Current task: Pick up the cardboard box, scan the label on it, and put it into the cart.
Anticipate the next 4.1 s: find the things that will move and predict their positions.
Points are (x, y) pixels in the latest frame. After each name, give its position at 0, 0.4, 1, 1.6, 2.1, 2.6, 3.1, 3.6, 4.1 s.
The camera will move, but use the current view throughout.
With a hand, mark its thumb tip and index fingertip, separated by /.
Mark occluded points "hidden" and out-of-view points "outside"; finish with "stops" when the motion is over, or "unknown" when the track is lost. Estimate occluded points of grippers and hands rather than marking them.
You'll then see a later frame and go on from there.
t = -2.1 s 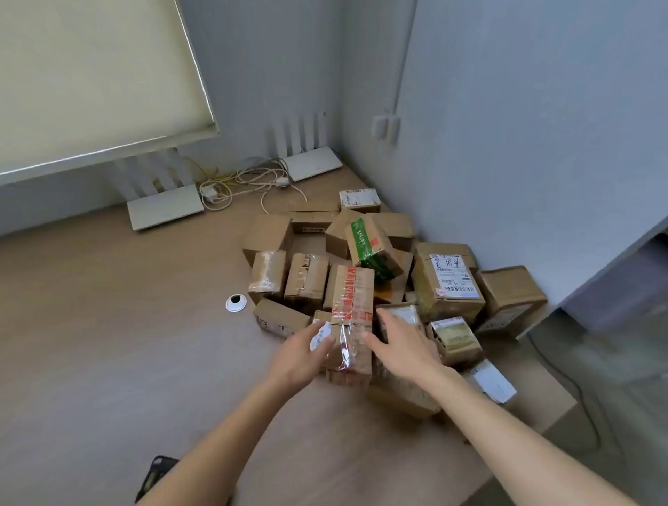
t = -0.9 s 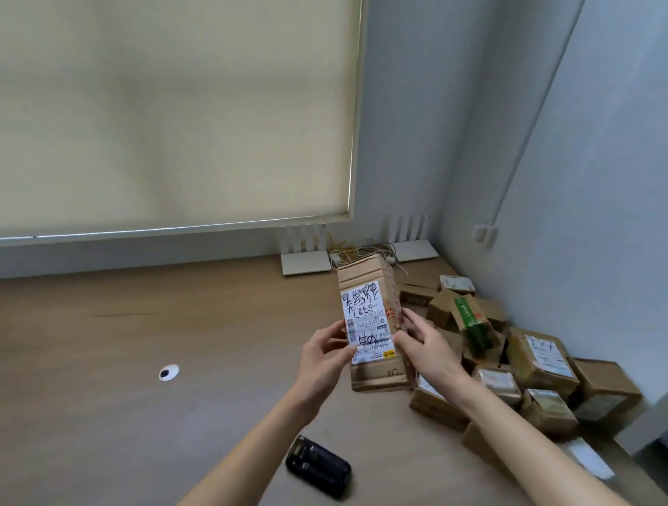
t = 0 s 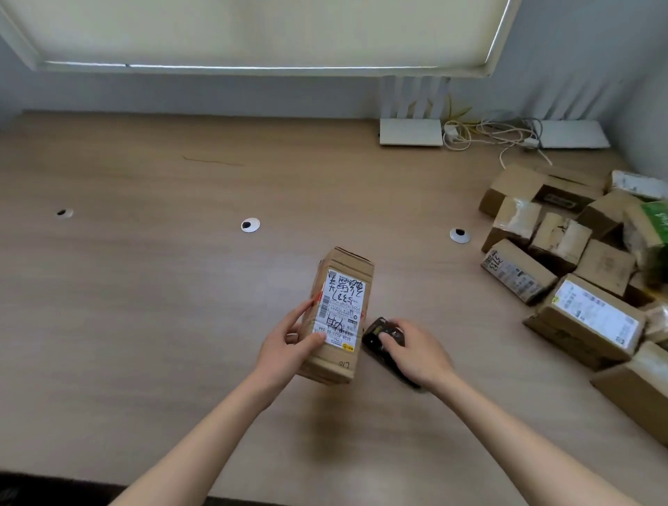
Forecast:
long cardboard box with red-printed tape: (338, 315) (326, 330) (309, 289) (146, 119) (16, 94) outside hidden hidden hidden
black handheld barcode scanner: (391, 352) (386, 347) (390, 305) (307, 104) (171, 49) (14, 34) hidden hidden hidden
left hand: (326, 333)/(317, 299) (314, 349)/(306, 319) (295, 309)/(286, 278) (89, 125)/(68, 71) outside outside unknown
right hand: (380, 331)/(385, 322) (367, 363)/(393, 322) (382, 323)/(393, 288) (290, 165)/(299, 77) (168, 128)/(187, 32) (39, 135)/(64, 22) unknown

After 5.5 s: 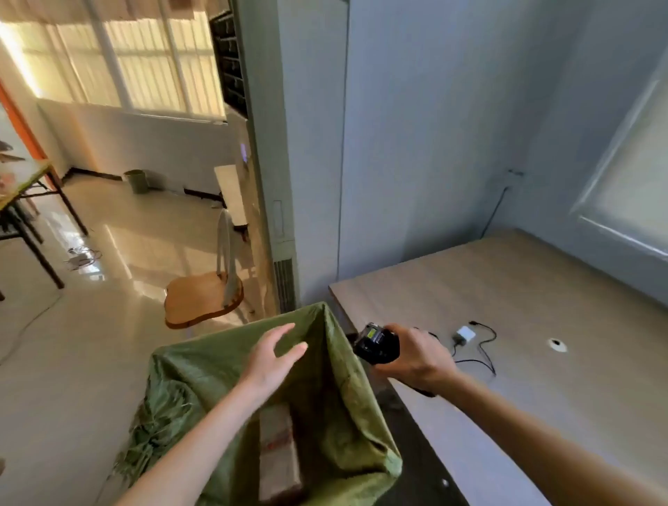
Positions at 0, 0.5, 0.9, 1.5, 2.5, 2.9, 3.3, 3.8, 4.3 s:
black handheld barcode scanner: (388, 353) outside hidden hidden hidden hidden hidden hidden hidden
left hand: (304, 343)/(296, 324) outside unknown
right hand: (369, 369)/(380, 344) outside unknown

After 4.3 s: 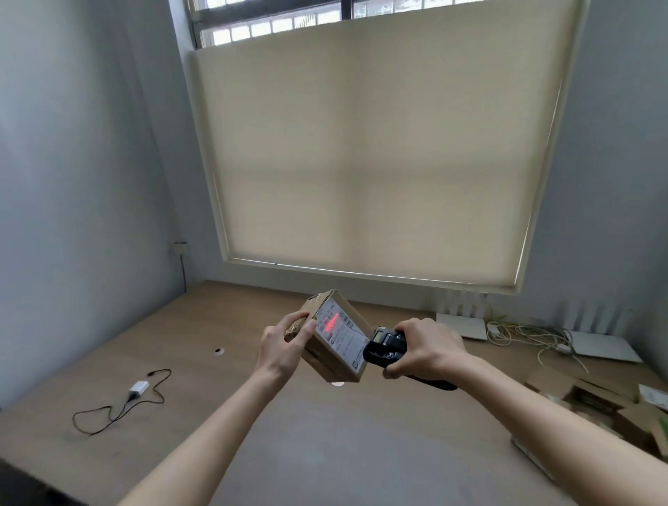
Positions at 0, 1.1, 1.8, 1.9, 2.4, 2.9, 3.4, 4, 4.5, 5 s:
black handheld barcode scanner: (400, 355) (240, 379) outside outside outside outside outside (143, 442) outside outside
wide cardboard box with large white label: (334, 337) (195, 362) outside outside outside outside outside hidden hidden hidden
left hand: (313, 321)/(311, 313) (135, 376)/(133, 367) outside outside outside outside outside (75, 393)/(102, 357) (468, 467)/(455, 405) outside
right hand: (383, 373)/(399, 349) (206, 394)/(229, 379) outside outside outside outside outside (86, 464)/(163, 417) outside outside

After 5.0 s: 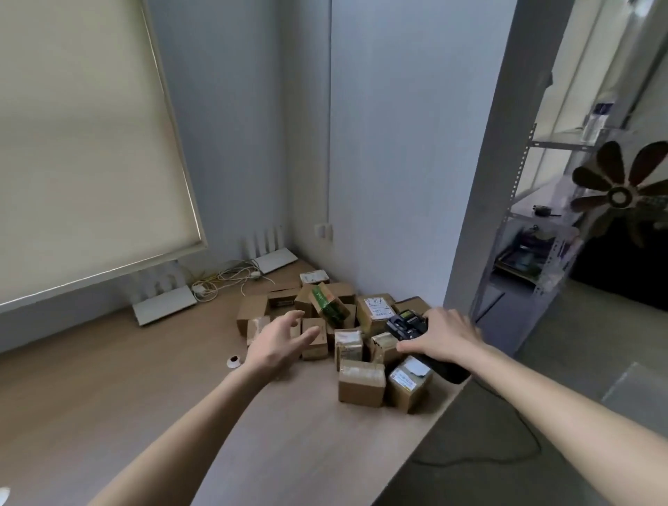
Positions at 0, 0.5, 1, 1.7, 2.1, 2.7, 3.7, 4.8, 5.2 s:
black handheld barcode scanner: (423, 341) (401, 353) (383, 369) (354, 351) (266, 382) (105, 387) outside hidden hidden
clear-taped cardboard box with barcode label: (361, 382) (361, 382) (358, 384) (319, 345) (216, 361) outside outside hidden hidden
left hand: (319, 327)/(304, 310) (348, 337)/(336, 327) (349, 367)/(336, 363) (303, 336)/(298, 340) (183, 366)/(180, 353) outside outside unknown
right hand: (388, 345)/(421, 331) (381, 352)/(402, 345) (366, 368)/(382, 368) (333, 352)/(350, 334) (234, 400)/(255, 356) (83, 430)/(96, 374) outside unknown

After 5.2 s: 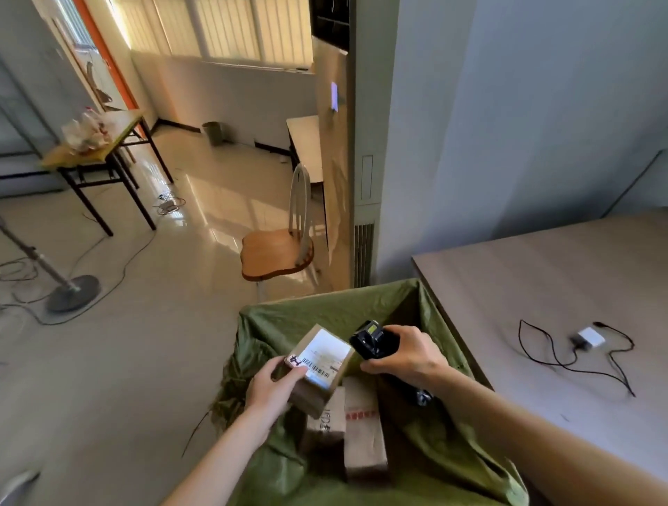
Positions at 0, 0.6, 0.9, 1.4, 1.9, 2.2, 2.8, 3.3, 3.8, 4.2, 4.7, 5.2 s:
black handheld barcode scanner: (385, 353) (438, 349) (542, 382) hidden hidden hidden hidden hidden hidden hidden hidden hidden
clear-taped cardboard box with barcode label: (315, 368) (387, 384) stops
left hand: (307, 370)/(298, 362) (343, 344)/(339, 343) (426, 343)/(415, 310) unknown
right hand: (359, 367)/(372, 343) (409, 353)/(422, 334) (498, 384)/(521, 351) unknown

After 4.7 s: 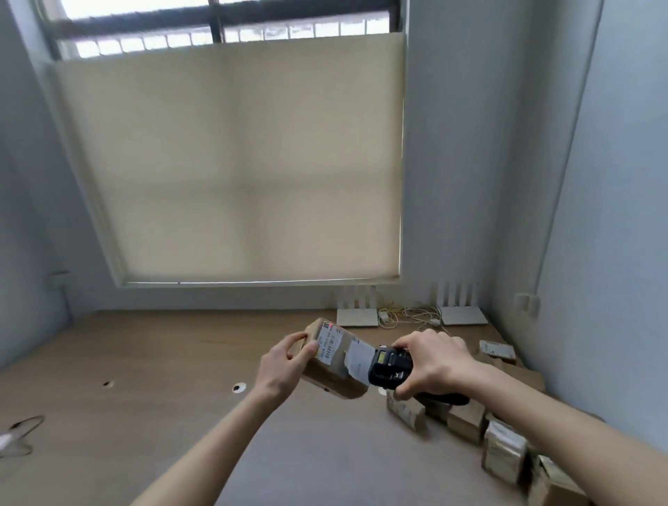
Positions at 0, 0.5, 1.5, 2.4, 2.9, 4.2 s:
black handheld barcode scanner: (407, 372) (283, 372) (16, 382) outside outside (176, 430)
small cardboard box with two white labels: (337, 359) (218, 366) outside outside outside hidden
left hand: (316, 340)/(310, 334) (184, 350)/(187, 345) outside outside outside (98, 423)/(112, 381)
right hand: (394, 396)/(394, 357) (270, 398)/(280, 359) outside outside outside (129, 449)/(185, 393)

